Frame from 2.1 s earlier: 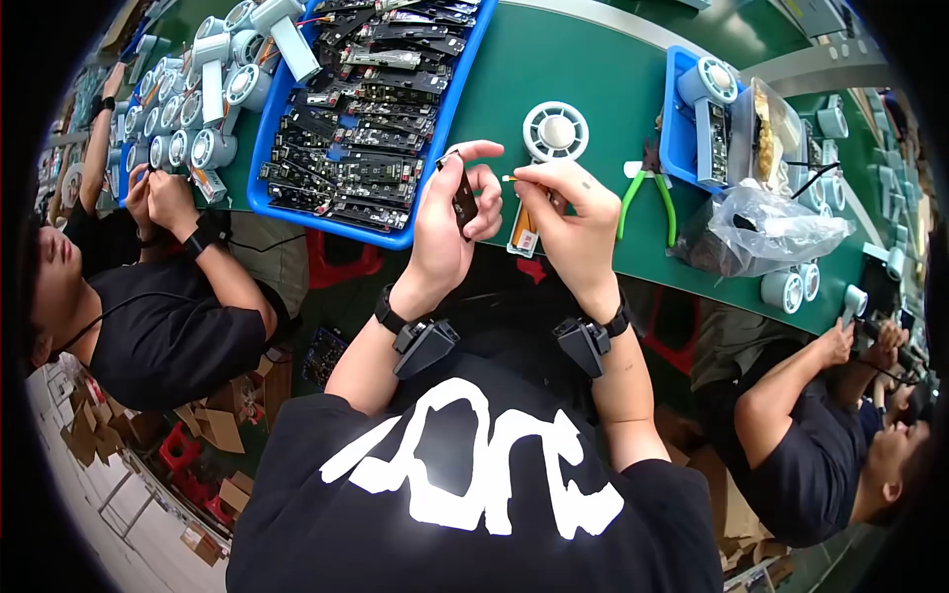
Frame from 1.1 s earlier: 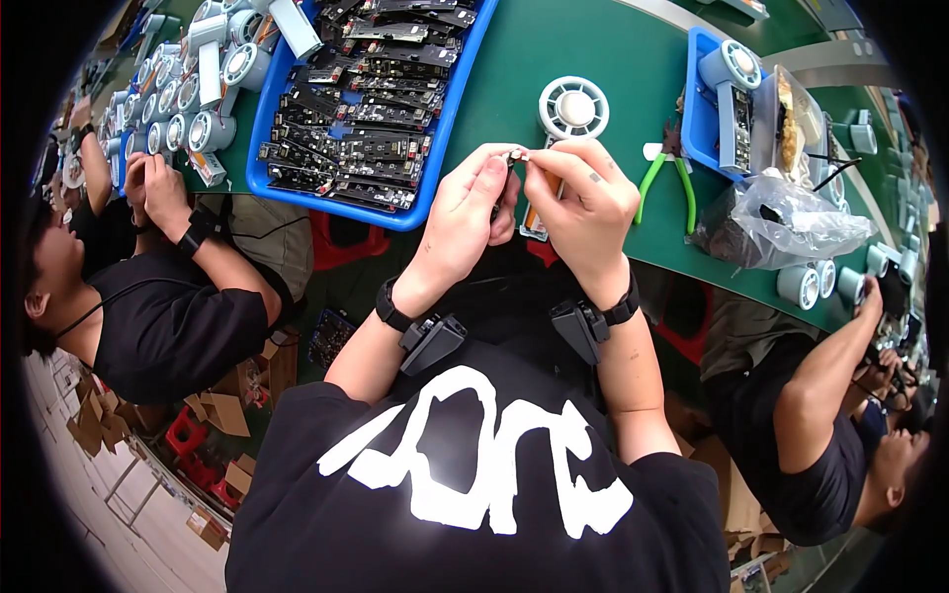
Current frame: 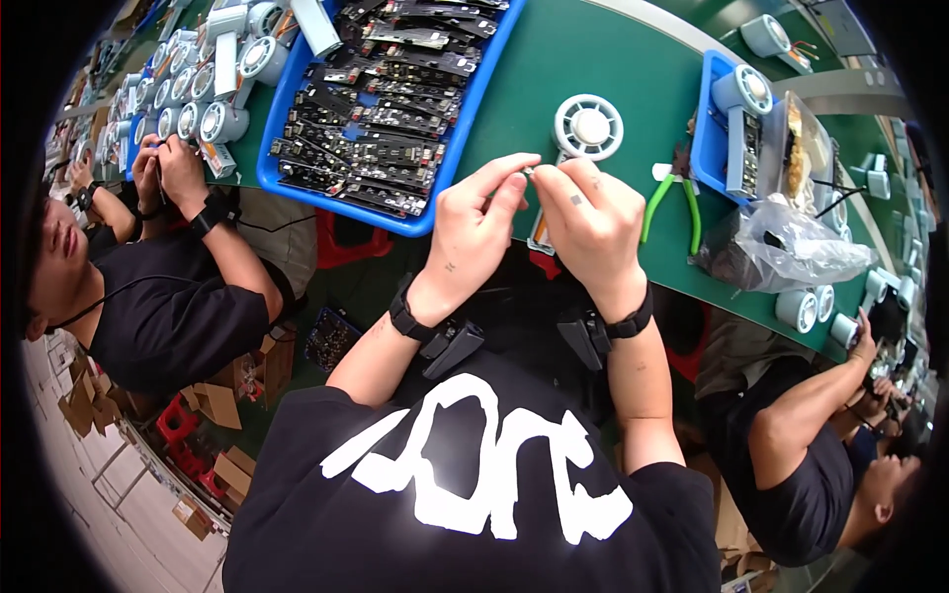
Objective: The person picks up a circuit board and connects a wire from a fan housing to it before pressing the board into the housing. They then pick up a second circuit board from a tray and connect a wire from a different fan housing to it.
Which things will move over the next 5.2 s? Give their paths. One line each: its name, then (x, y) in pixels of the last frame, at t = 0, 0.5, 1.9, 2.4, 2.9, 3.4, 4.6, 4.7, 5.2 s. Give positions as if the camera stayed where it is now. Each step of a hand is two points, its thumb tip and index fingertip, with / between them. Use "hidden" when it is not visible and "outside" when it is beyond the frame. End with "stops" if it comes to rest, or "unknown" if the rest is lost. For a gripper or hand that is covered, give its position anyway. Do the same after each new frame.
narrow black circuit board: hidden hidden (611, 245) (632, 217) (625, 215) (623, 222) (650, 209) stops
left hand: (522, 179)/(533, 161) (527, 179)/(541, 155) (545, 223)/(564, 195) (558, 197)/(575, 181) (576, 196)/(574, 186) (591, 196)/(586, 187) (606, 191)/(596, 182) (610, 193)/(601, 182) (587, 196)/(588, 183)
right hand: (545, 182)/(543, 174) (549, 182)/(558, 173) (584, 241)/(621, 202) (623, 206)/(628, 167) (615, 208)/(625, 170) (608, 223)/(628, 184) (639, 207)/(661, 174) (636, 203)/(657, 171) (632, 200)/(653, 169)

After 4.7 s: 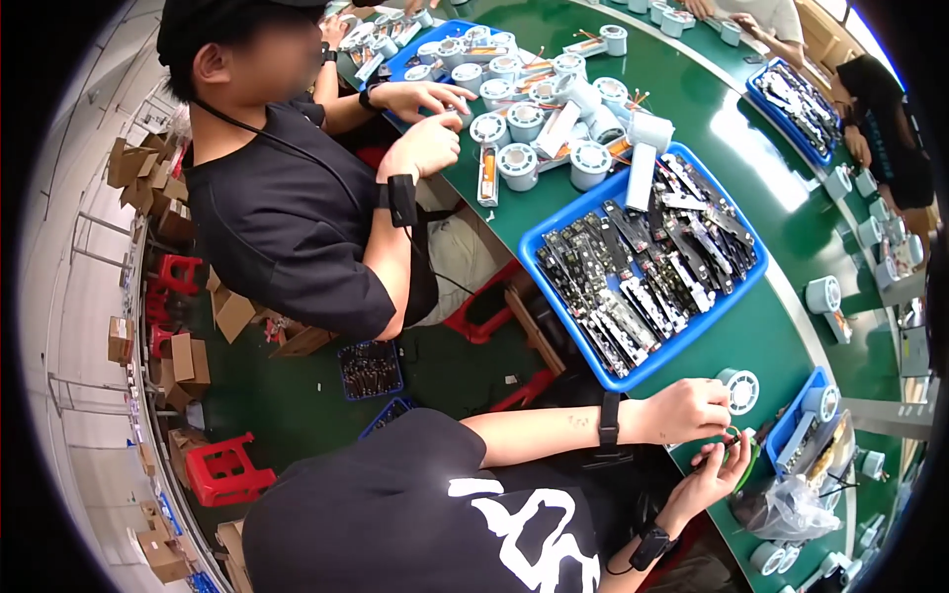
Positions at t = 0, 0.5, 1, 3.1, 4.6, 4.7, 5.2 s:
narrow black circuit board: (727, 449) (724, 450) hidden (703, 444) stops
right hand: (720, 444)/(743, 430) (719, 440)/(741, 427) (717, 445)/(736, 428) (698, 444)/(717, 427) stops

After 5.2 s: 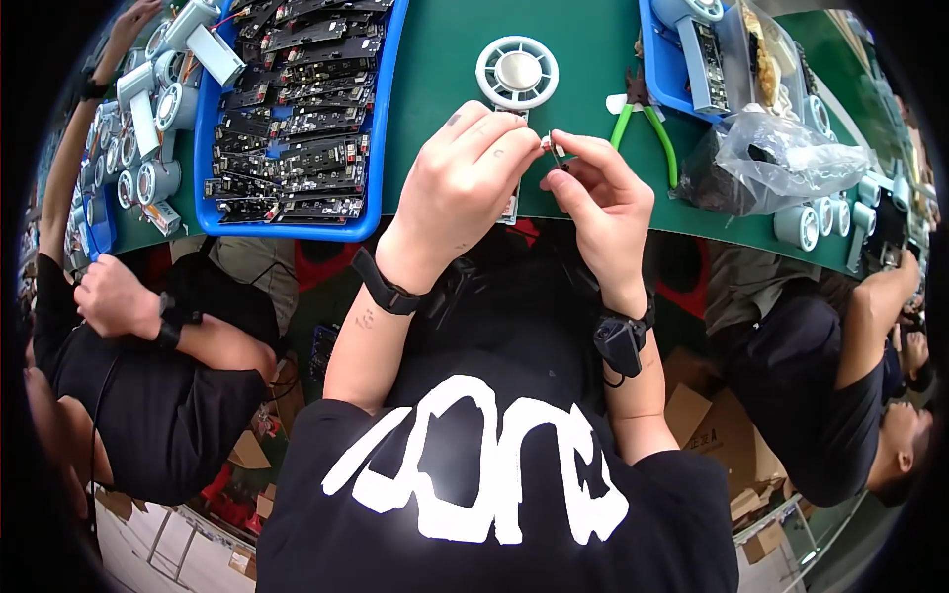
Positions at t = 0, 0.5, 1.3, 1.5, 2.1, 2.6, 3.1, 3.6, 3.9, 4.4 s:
narrow black circuit board: (559, 157) (562, 158) (557, 155) (553, 154) (559, 156) (562, 175) (563, 184) stops
left hand: (531, 149)/(531, 138) (536, 155)/(532, 142) (531, 153)/(536, 132) (525, 151)/(536, 130) (530, 146)/(533, 131) (531, 162)/(530, 139) (533, 185)/(534, 149) (527, 186)/(527, 153) (530, 189)/(532, 155) (537, 179)/(534, 150)
right hand: (551, 175)/(554, 130) (558, 176)/(554, 131) (557, 174)/(546, 133) (550, 170)/(539, 129) (549, 172)/(545, 130) (541, 203)/(555, 150) (538, 226)/(565, 164) (540, 240)/(564, 164) (547, 229)/(564, 163) (572, 210)/(569, 158)

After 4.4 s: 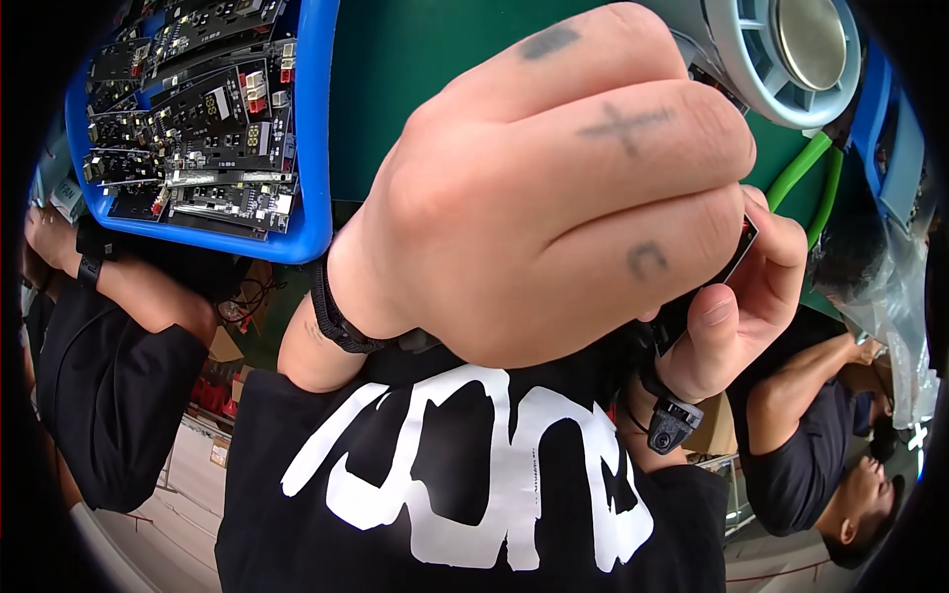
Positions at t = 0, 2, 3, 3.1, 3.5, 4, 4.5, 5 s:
narrow black circuit board: (719, 274) (720, 237) (756, 237) (757, 237) (740, 237) (736, 232) (776, 224) (761, 239)
left hand: (665, 205)/(707, 179) (696, 148)/(741, 141) (691, 209)/(733, 170) (691, 206)/(733, 167) (688, 218)/(726, 175) (680, 193)/(723, 165) (682, 218)/(723, 169) (687, 230)/(739, 171)
right hand: (722, 348)/(731, 191) (723, 269)/(743, 142) (674, 274)/(753, 202) (672, 265)/(753, 202) (664, 260)/(754, 208) (666, 258)/(759, 198) (713, 285)/(779, 187) (668, 267)/(767, 207)

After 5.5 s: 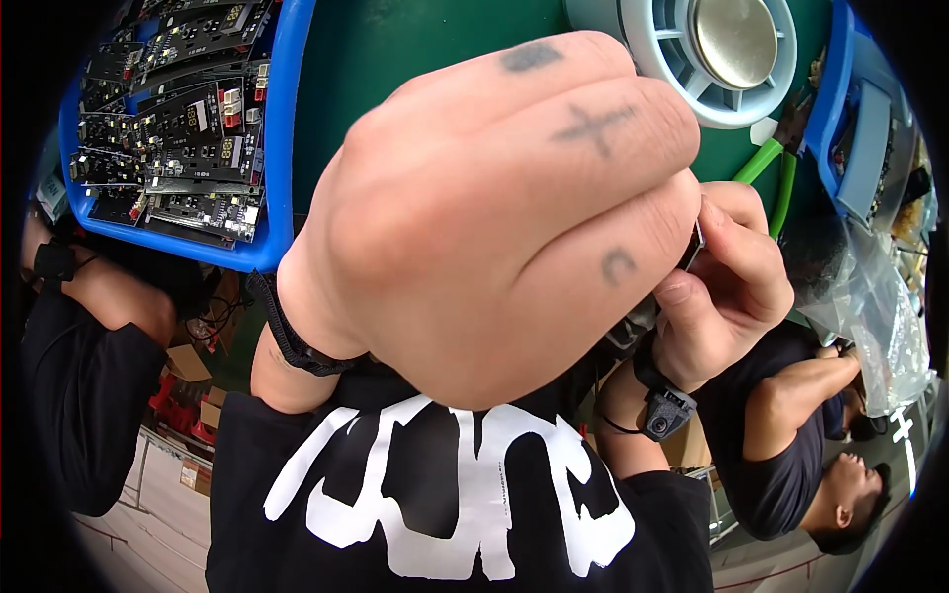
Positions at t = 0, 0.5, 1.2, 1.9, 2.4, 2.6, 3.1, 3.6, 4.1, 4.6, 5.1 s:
narrow black circuit board: (690, 252) (668, 237) (659, 190) (652, 174) (650, 174) (649, 178) (637, 171) (637, 166) (635, 162) (639, 167) (650, 166)
left hand: (645, 211)/(684, 162) (612, 265)/(615, 176) (567, 338)/(567, 335) (579, 101)/(623, 86) (607, 142)/(609, 147) (603, 151)/(591, 163) (585, 131)/(596, 132) (584, 147)/(559, 166) (590, 142)/(586, 147) (592, 141)/(610, 124) (595, 146)/(623, 123)
right hand: (632, 277)/(695, 203) (654, 247)/(690, 156) (653, 185)/(661, 96) (650, 184)/(654, 98) (633, 187)/(668, 118) (630, 194)/(662, 126) (605, 186)/(649, 127) (604, 187)/(645, 125) (605, 183)/(646, 125) (627, 190)/(648, 124) (633, 187)/(632, 114)

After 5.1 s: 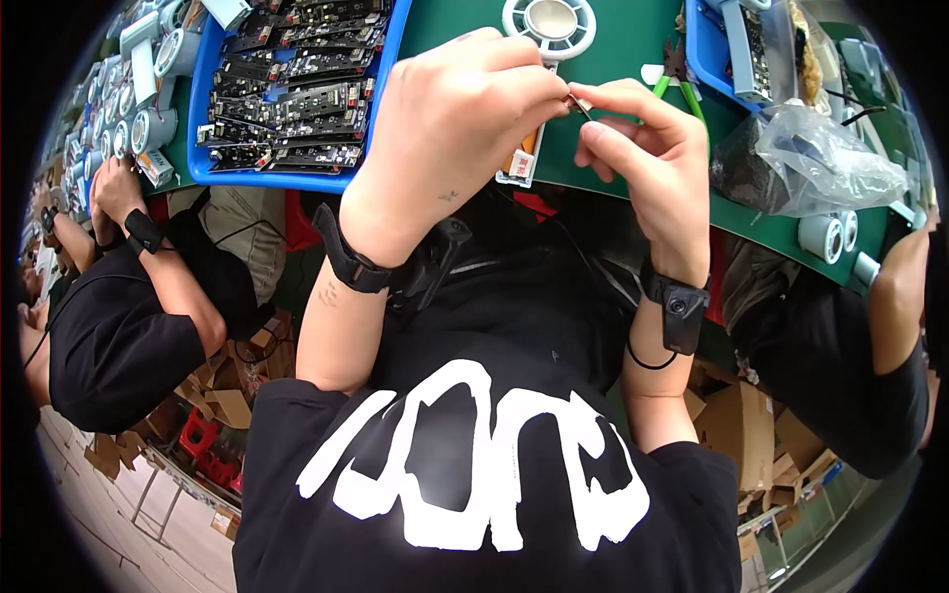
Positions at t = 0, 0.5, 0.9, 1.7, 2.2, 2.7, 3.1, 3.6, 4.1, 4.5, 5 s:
narrow black circuit board: (584, 114) (598, 134) (622, 130) (607, 99) (599, 118) (571, 110) (566, 108) (566, 106) (570, 98) (580, 94) (592, 100)
left hand: (545, 108)/(549, 86) (530, 115)/(523, 82) (561, 97)/(550, 85) (553, 65)/(537, 59) (558, 88)/(541, 76) (534, 73)/(516, 74) (532, 61)/(511, 64) (533, 73)/(520, 68) (532, 79)/(527, 73) (560, 113)/(549, 90) (565, 113)/(560, 91)
right hand: (579, 130)/(562, 88) (590, 96)/(569, 69) (616, 95)/(601, 70) (601, 98)/(600, 72) (595, 118)/(595, 91) (571, 110)/(576, 77) (561, 113)/(569, 77) (554, 97)/(574, 68) (551, 85)/(574, 68) (566, 87)/(591, 73) (577, 98)/(598, 85)

